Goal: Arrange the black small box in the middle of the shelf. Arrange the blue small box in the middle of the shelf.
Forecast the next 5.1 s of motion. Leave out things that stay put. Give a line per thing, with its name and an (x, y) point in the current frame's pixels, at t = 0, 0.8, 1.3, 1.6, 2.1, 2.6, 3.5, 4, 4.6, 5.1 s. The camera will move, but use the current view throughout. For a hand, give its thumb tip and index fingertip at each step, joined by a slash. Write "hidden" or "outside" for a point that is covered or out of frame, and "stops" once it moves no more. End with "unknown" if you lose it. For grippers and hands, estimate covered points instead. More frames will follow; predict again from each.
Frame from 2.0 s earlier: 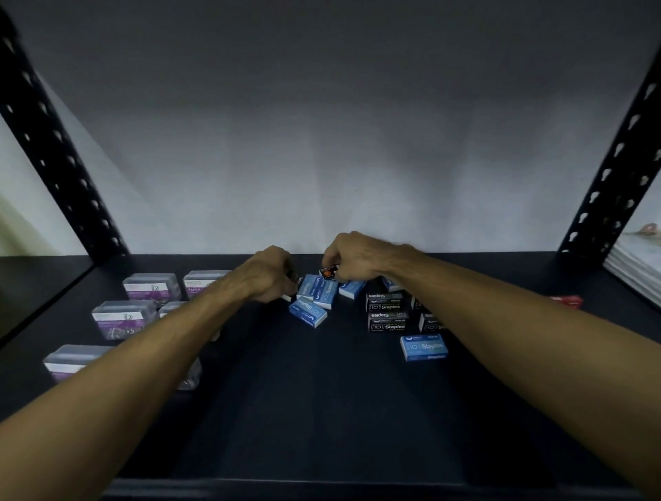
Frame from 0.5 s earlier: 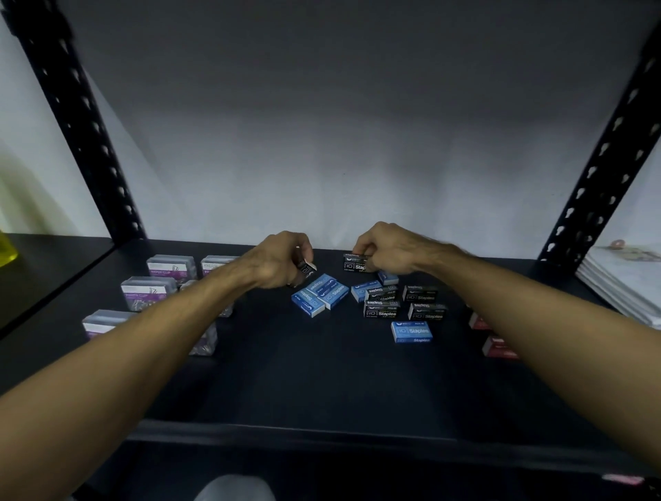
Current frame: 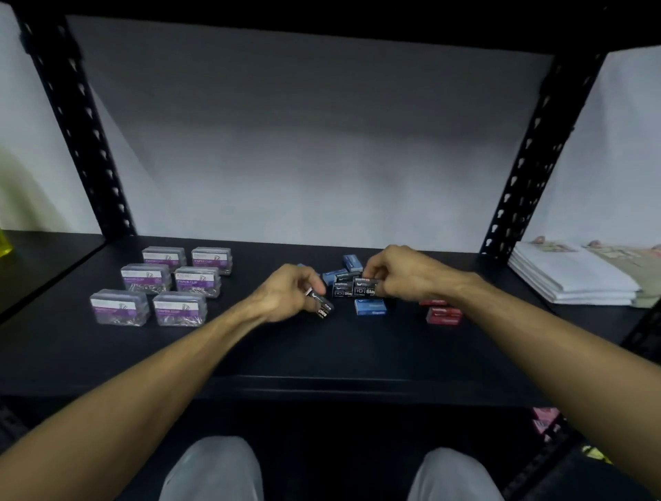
black staples box: (321, 306) (334, 299) (356, 292) (347, 291) (341, 291) (370, 304) (350, 305) stops
black staples box: (367, 288) (404, 299) (397, 302) (387, 302) (366, 304) (398, 298) (387, 308) stops
left hand: (316, 308)/(319, 297) (329, 303)/(336, 291) (349, 296)/(356, 286) (339, 296)/(347, 286) (332, 293)/(340, 283) (364, 307)/(370, 298) (341, 305)/(349, 297) (346, 307)/(351, 292) (280, 276)/(275, 265) (292, 292)/(279, 278)
right hand: (380, 290)/(365, 286) (423, 298)/(413, 297) (417, 301)/(408, 300) (408, 299)/(399, 300) (382, 303)/(369, 299) (409, 297)/(397, 287) (398, 305)/(385, 293) (394, 310)/(385, 296) (343, 266)/(337, 266) (306, 268)/(288, 260)

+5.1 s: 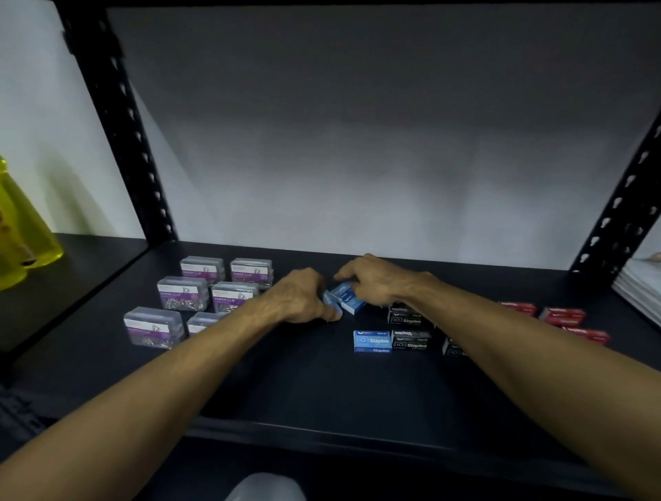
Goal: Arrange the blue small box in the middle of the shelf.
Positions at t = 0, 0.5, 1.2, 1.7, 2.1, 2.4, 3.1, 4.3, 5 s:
blue staples box: (332, 304) (324, 299) (317, 297) (312, 289) stops
blue staples box: (389, 296) (389, 296) (389, 296) (389, 296) (389, 296) (389, 296) (389, 296) (388, 293) (355, 276)
blue staples box: (412, 280) (412, 280) (412, 280) (412, 280) (412, 280) (412, 280) (412, 280) (427, 283) (406, 264)
left hand: (341, 316)/(325, 296) (326, 320)/(329, 286) (311, 301)/(322, 285) (303, 289)/(316, 278) (305, 283)/(320, 274) (302, 287)/(318, 278) (372, 269)/(377, 261) (402, 294)/(398, 284) (364, 278)/(369, 267)
right hand: (357, 286)/(336, 275) (359, 296)/(345, 287) (351, 294)/(347, 284) (346, 288)/(336, 279) (351, 290)/(337, 279) (351, 293)/(339, 284) (416, 255)/(407, 255) (413, 274)/(419, 273) (404, 261)/(405, 254)

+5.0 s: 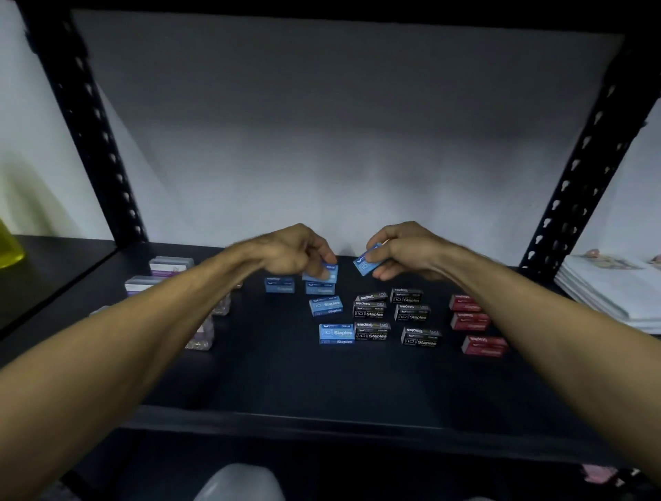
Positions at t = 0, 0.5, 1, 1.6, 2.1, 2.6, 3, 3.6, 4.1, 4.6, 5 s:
blue staples box: (337, 334) (337, 334) (337, 334) (337, 334) (337, 334) (337, 334) (337, 334) (337, 334) (337, 334) (330, 334) (317, 351)
blue staples box: (325, 306) (325, 306) (325, 306) (325, 306) (325, 306) (325, 306) (325, 306) (325, 306) (325, 306) (320, 318) (301, 333)
blue staples box: (321, 274) (274, 299) (261, 301) (251, 305) (255, 305) (254, 304) (253, 305) (263, 300) stops
blue staples box: (368, 261) (329, 286) (310, 294) (291, 305) (295, 304) (312, 290) (319, 296) stops
left hand: (329, 275)/(334, 265) (262, 298)/(287, 293) (257, 296)/(275, 289) (251, 298)/(269, 294) (258, 295)/(275, 292) (257, 295)/(276, 289) (257, 294)/(276, 289) (270, 291)/(285, 287) (284, 285)/(288, 277) (312, 324)/(315, 316) (290, 335)/(282, 337)
right hand: (366, 259)/(368, 253) (332, 286)/(327, 277) (319, 298)/(311, 287) (296, 308)/(287, 300) (302, 307)/(293, 298) (320, 293)/(311, 287) (329, 298)/(319, 293) (319, 305)/(311, 294) (331, 294)/(324, 286) (339, 336)/(332, 329) (320, 348)/(314, 341)

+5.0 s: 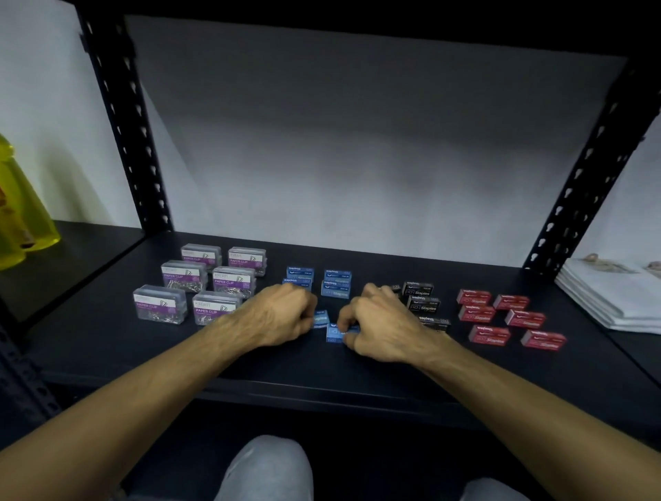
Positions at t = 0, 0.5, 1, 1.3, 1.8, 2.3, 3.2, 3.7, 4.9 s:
blue staples box: (337, 334) (339, 328) (327, 313) stops
blue staples box: (319, 319) (300, 319) (298, 308) stops
left hand: (313, 318)/(305, 320) (297, 320)/(302, 310) (292, 307)/(293, 303) (294, 305)/(296, 299) (333, 270)/(330, 268) (402, 285)/(396, 279) (397, 280)/(399, 282) (393, 280)/(398, 281) (401, 309)/(401, 303)
right hand: (340, 330)/(334, 324) (335, 330)/(335, 313) (327, 313)/(328, 306) (328, 310)/(327, 302) (361, 287)/(360, 277) (428, 278)/(421, 269) (423, 283)/(416, 276) (419, 287)/(412, 281) (429, 295)/(423, 287)

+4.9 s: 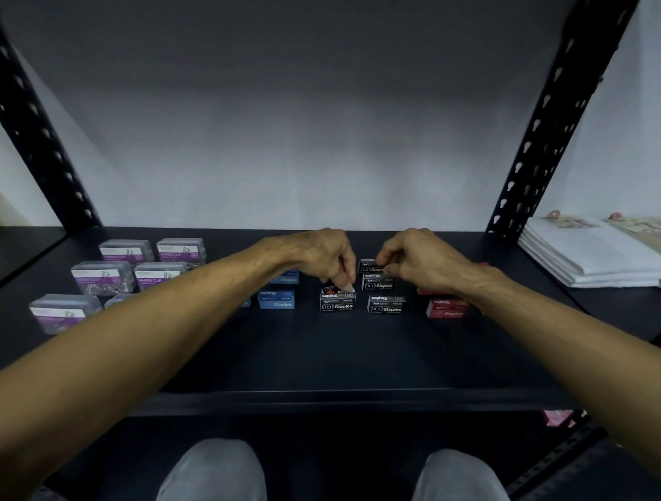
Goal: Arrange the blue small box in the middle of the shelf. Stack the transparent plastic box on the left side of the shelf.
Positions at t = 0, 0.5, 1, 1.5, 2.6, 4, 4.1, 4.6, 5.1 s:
clear paper clip box: (64, 313) (64, 313) (64, 313) (64, 313) (64, 313) (93, 308) (94, 309) (100, 309) (107, 308)
clear paper clip box: (117, 301) (117, 301) (117, 301) (117, 301) (117, 301) (120, 313) (122, 312) (124, 309) (135, 307)
left hand: (352, 291)/(353, 284) (347, 293)/(351, 284) (341, 279)/(351, 278) (340, 269)/(349, 273) (99, 264)/(112, 258) (78, 309)/(82, 293) (78, 308)/(81, 293) (77, 309)/(92, 243) (86, 320)/(118, 255)
right hand: (382, 272)/(375, 264) (382, 273)/(376, 267) (377, 282)/(371, 275) (376, 282)/(369, 275) (190, 284)/(191, 277) (142, 306)/(142, 281) (142, 304)/(142, 281) (124, 310)/(139, 240) (135, 323)/(144, 261)

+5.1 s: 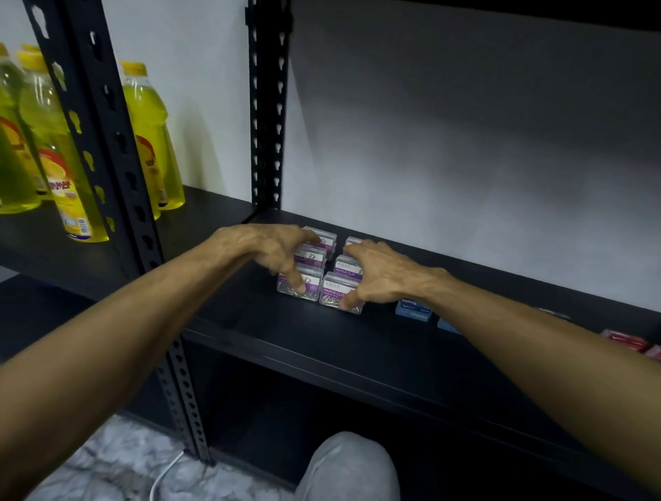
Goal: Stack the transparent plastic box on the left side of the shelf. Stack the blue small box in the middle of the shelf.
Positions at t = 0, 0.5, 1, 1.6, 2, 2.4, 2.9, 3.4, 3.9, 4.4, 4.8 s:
clear paper clip box: (322, 239) (322, 239) (322, 239) (322, 239) (322, 239) (323, 247) (316, 255) (316, 255) (319, 254) stops
clear paper clip box: (354, 244) (354, 244) (354, 244) (354, 244) (354, 244) (357, 254) (351, 261) (350, 261) (361, 263) stops
left hand: (302, 292)/(320, 242) (303, 292)/(322, 258) (301, 291)/(322, 261) (314, 287)/(329, 243) (327, 225)/(325, 215) (328, 242)/(333, 244) (319, 249)/(329, 254) (324, 247)/(329, 245) (407, 237)/(408, 230) (420, 310)/(423, 302) (423, 320)/(428, 307)
right hand: (339, 307)/(344, 254) (336, 301)/(333, 253) (337, 302)/(336, 257) (337, 299)/(336, 248) (367, 235)/(366, 222) (362, 243)/(350, 235) (357, 255)/(338, 251) (346, 257)/(340, 244) (426, 263)/(417, 255) (460, 326)/(449, 310) (457, 327)/(443, 313)

